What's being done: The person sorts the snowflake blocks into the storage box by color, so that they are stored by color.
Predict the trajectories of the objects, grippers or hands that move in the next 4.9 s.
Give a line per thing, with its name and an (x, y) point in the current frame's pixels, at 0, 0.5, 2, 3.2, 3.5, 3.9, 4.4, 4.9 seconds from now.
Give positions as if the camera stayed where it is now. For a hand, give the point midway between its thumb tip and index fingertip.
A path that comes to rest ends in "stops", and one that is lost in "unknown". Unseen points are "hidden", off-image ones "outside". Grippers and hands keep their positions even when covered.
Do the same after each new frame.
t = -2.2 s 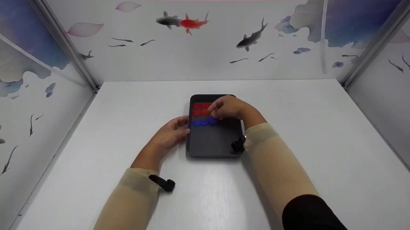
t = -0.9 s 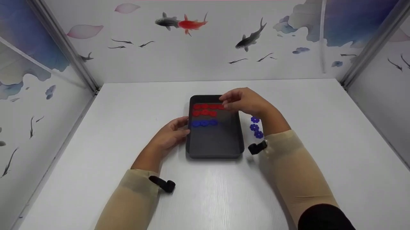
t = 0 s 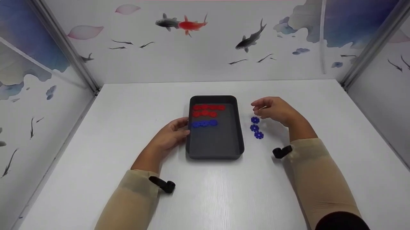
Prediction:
blue snowflake block: (255, 120) (255, 120) (252, 113) (221, 118) (221, 119) stops
right hand: (255, 110) (258, 117) (255, 109) (222, 110) (222, 112) (222, 114) (223, 108) (236, 109)

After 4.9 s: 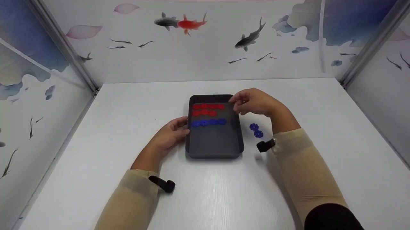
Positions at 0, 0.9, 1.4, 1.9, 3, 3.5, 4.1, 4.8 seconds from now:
blue snowflake block: (254, 127) (254, 127) (253, 125) (254, 123) (235, 116) (210, 108) (196, 118) (196, 130)
right hand: (236, 108) (255, 123) (255, 122) (255, 124) (238, 113) (212, 107) (199, 115) (200, 125)

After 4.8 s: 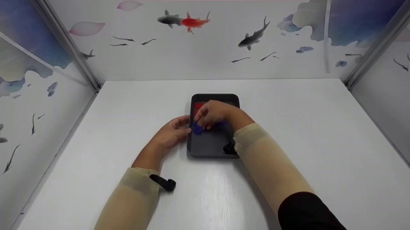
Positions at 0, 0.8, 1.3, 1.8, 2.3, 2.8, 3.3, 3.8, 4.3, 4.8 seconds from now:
blue snowflake block: (260, 134) (260, 134) (260, 134) (260, 134) (260, 134) (261, 134) (261, 132) (252, 124) (232, 118) (210, 114)
right hand: (201, 124) (204, 112) (234, 109) (259, 118) (259, 129) (263, 134) (262, 134) (253, 120) (234, 114) (212, 112)

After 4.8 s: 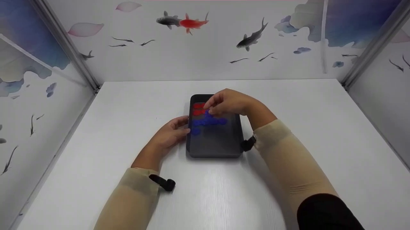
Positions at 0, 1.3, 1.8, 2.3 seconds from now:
blue snowflake block: (209, 114) (206, 128) stops
right hand: (211, 112) (208, 122) (211, 110) (230, 106)

